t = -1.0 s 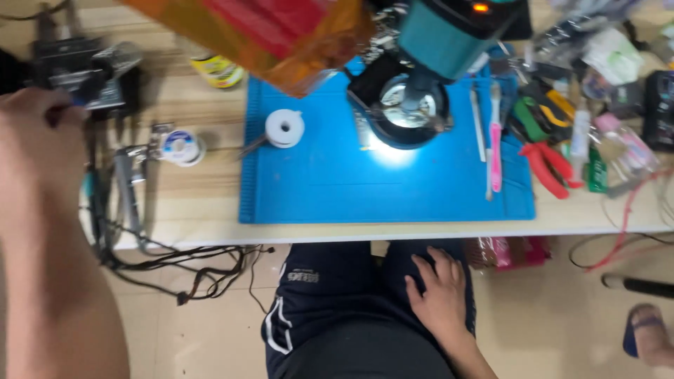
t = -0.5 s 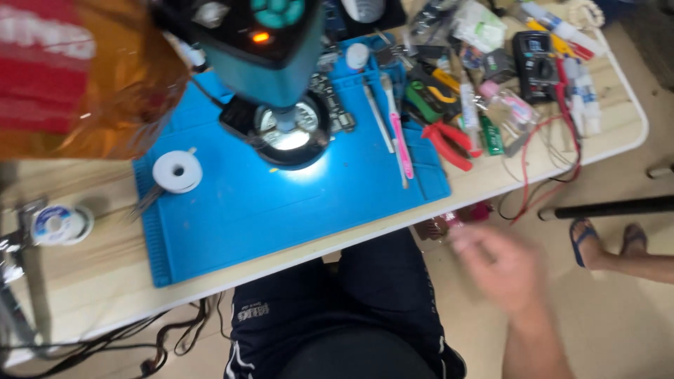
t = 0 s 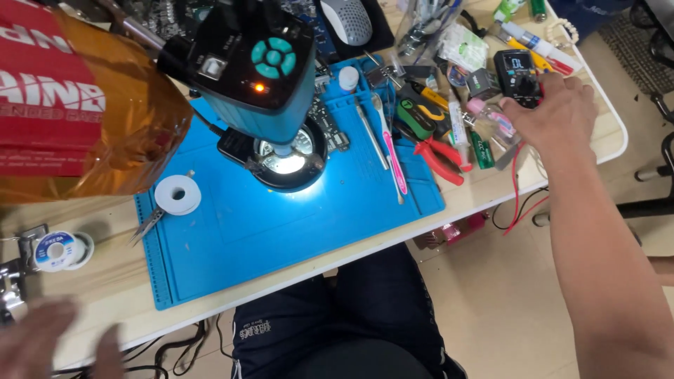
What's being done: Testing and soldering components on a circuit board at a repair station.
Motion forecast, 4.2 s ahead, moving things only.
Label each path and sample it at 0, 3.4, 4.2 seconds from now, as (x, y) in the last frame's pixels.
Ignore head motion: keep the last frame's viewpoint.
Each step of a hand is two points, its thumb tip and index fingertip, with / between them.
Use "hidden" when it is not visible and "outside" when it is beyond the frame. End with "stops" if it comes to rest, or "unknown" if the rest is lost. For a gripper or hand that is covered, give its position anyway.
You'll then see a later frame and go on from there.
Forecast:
black digital multimeter: (519, 78) (404, 275) (363, 285)
red test probe: hidden (376, 257) (387, 283)
left hand: (127, 321)/(78, 299) (393, 348)/(384, 309) (308, 344)/(322, 293)
right hand: (506, 98)/(540, 78) (425, 273)/(426, 253) (385, 301)/(382, 250)

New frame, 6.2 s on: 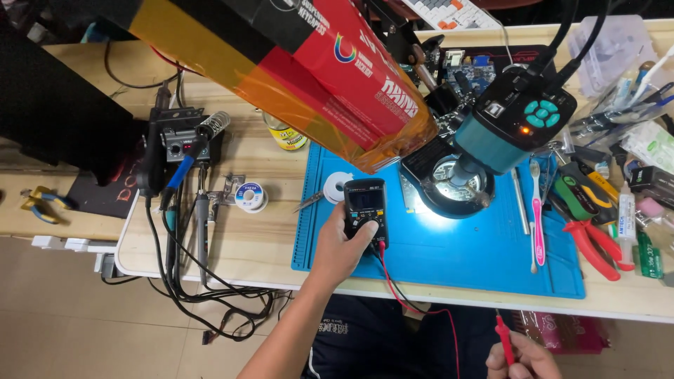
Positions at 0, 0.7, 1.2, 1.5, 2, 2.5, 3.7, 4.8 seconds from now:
red test probe: (507, 345) (492, 314) (474, 318) (453, 326) (477, 301) outside (500, 277) (494, 207)
black test probe: hidden (471, 365) outside outside outside (389, 319) (432, 275) (429, 234)
left hand: (373, 223)/(369, 206) outside outside outside outside (403, 313)/(395, 302) (448, 275)/(448, 266) (439, 226)/(432, 218)
right hand: (510, 363)/(496, 330) (495, 342)/(479, 312) (468, 339)/(462, 313) (474, 346)/(458, 322) (491, 363)/(480, 342) outside (532, 333)/(502, 301) (490, 206)/(481, 199)

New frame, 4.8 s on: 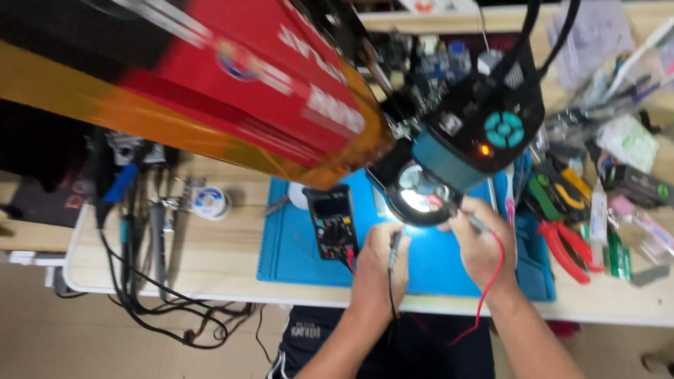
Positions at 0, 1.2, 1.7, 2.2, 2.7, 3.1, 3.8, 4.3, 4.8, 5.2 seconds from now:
red test probe: (461, 214) (467, 224) (466, 225) (466, 225) (465, 227) (463, 226) stops
right hand: (457, 213)/(449, 205) (449, 225)/(455, 232) (448, 224)/(453, 232) (449, 225)/(451, 230) (447, 224)/(454, 235) (447, 224)/(453, 234) (443, 227)/(453, 239) (441, 227)/(451, 239) stops

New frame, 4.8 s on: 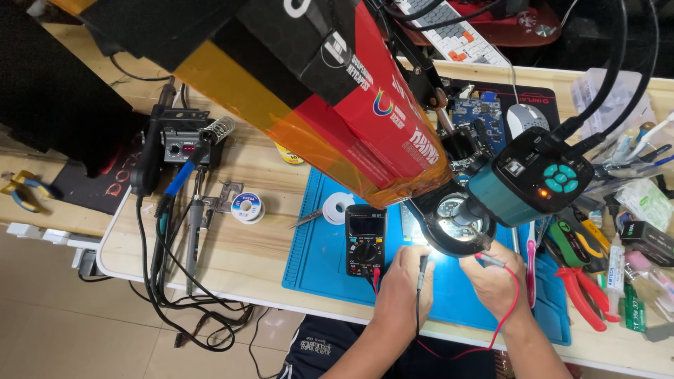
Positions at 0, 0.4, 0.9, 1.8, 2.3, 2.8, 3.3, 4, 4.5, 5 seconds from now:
red test probe: (483, 258) (484, 258) (483, 257) (483, 257) (483, 257) (483, 257) (482, 257) (482, 257) (490, 258) (512, 264)
black test probe: (422, 268) (423, 268) (422, 268) (422, 269) (422, 269) (422, 269) (422, 269) (422, 269) (422, 269) (444, 302)
left hand: (431, 264)/(427, 253) (431, 263)/(428, 253) (431, 263)/(428, 253) (431, 263)/(428, 253) (431, 263)/(427, 253) (431, 263)/(427, 253) (431, 263)/(428, 253) (430, 264)/(427, 254) (431, 264)/(428, 254) (454, 292)/(457, 277)
right hand: (467, 255)/(475, 267) (467, 256)/(472, 264) (466, 255)/(473, 263) (466, 255)/(472, 264) (466, 254)/(474, 265) (465, 254)/(477, 268) (466, 254)/(475, 267) (466, 255)/(475, 267) (468, 253)/(472, 262) (509, 267)/(495, 256)

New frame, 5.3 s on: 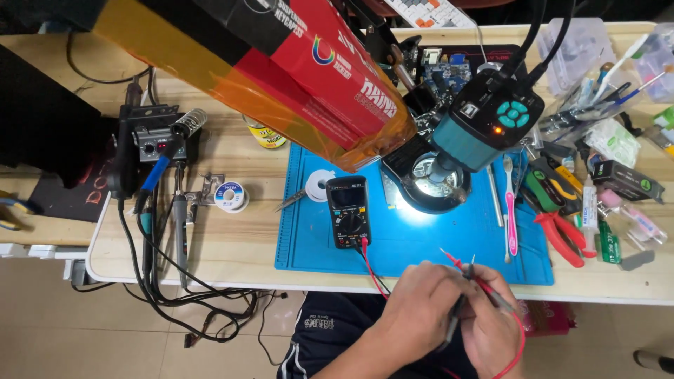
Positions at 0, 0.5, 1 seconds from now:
red test probe: (476, 280) (458, 300) (457, 308)
black test probe: (459, 302) (445, 305) hidden
left hand: (463, 291)/(471, 286) (428, 308)/(442, 292) (368, 213)/(338, 172)
right hand: (468, 279)/(467, 267) (451, 305)/(449, 285) (455, 324)/(449, 292)

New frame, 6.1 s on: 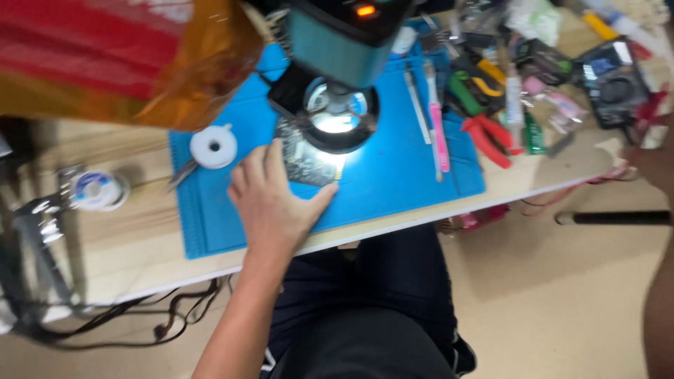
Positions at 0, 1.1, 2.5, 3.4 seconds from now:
black digital multimeter: hidden (610, 68) (589, 68) (609, 60)
left hand: (340, 192)/(281, 141) (335, 186)/(272, 143) (337, 187)/(269, 147) (326, 181)/(273, 141)

